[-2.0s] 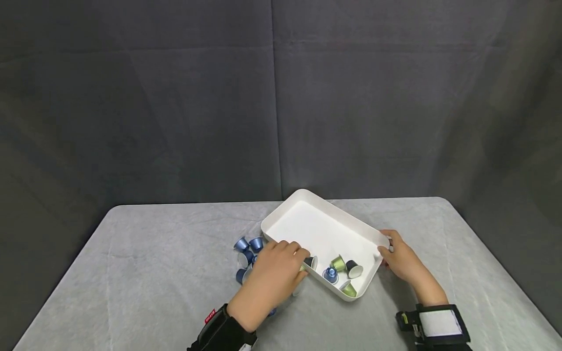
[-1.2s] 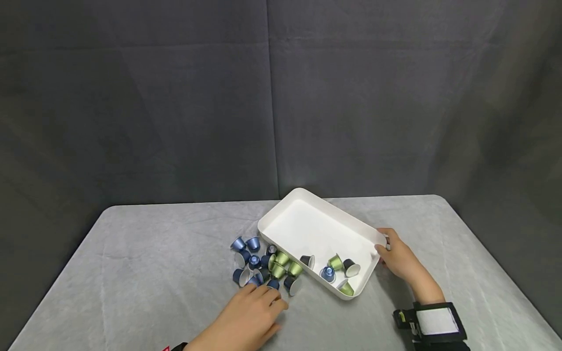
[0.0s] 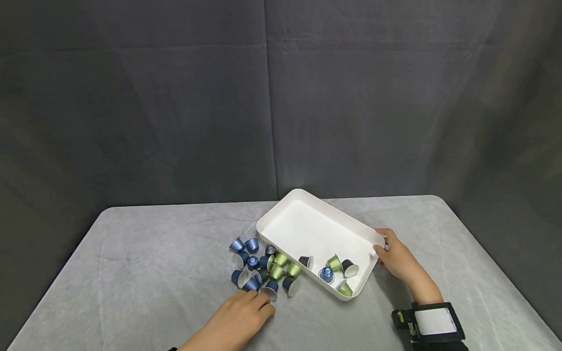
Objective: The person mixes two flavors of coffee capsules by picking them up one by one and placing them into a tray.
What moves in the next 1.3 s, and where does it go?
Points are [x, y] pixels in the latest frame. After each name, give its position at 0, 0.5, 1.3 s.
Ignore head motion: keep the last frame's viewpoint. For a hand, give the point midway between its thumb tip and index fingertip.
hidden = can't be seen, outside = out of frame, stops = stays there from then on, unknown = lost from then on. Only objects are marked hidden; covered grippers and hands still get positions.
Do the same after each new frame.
left hand: [269, 306] [287, 297] [313, 264]

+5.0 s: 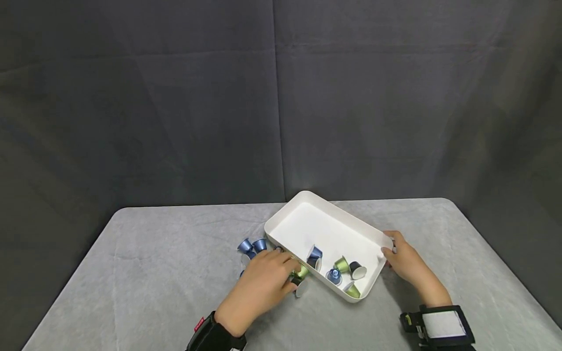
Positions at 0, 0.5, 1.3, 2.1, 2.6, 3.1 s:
dark blue coffee capsule: hidden [280, 286] hidden [284, 298] hidden hidden
left hand: [298, 272] [287, 279] [286, 285] [284, 288] [288, 281] [298, 273]

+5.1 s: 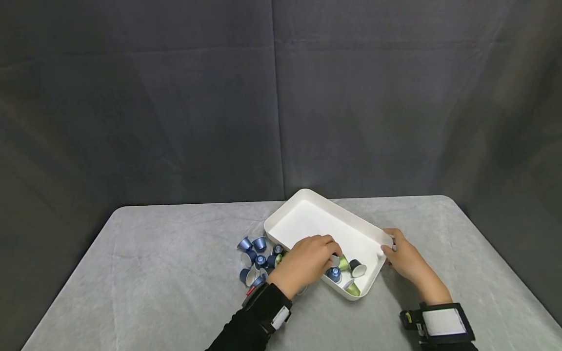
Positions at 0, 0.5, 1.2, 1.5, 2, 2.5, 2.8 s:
left hand: [334, 254] [331, 252] [331, 255] [326, 257] [314, 257] [299, 256] [288, 251]

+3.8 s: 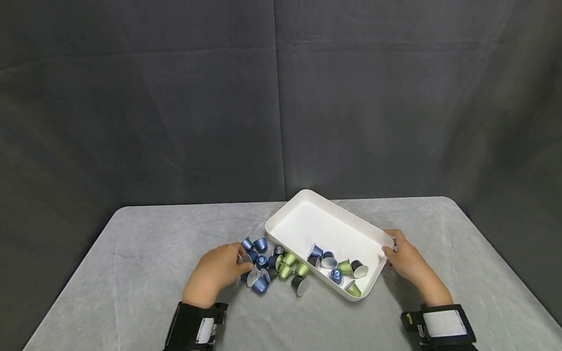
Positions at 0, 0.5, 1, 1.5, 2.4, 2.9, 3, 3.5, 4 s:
blue coffee capsule: [250, 278] [251, 280] [252, 278] [251, 277] [240, 249] [250, 241] [257, 241] [274, 243] [293, 244]
left hand: [253, 258] [256, 266] [255, 270] [253, 270] [249, 244] [260, 238] [264, 237] [282, 240] [300, 240]

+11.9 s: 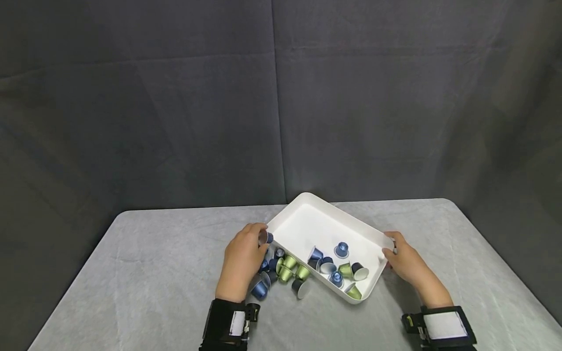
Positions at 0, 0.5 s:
dark blue coffee capsule: [266, 237] [288, 241]
left hand: [270, 233] [290, 238]

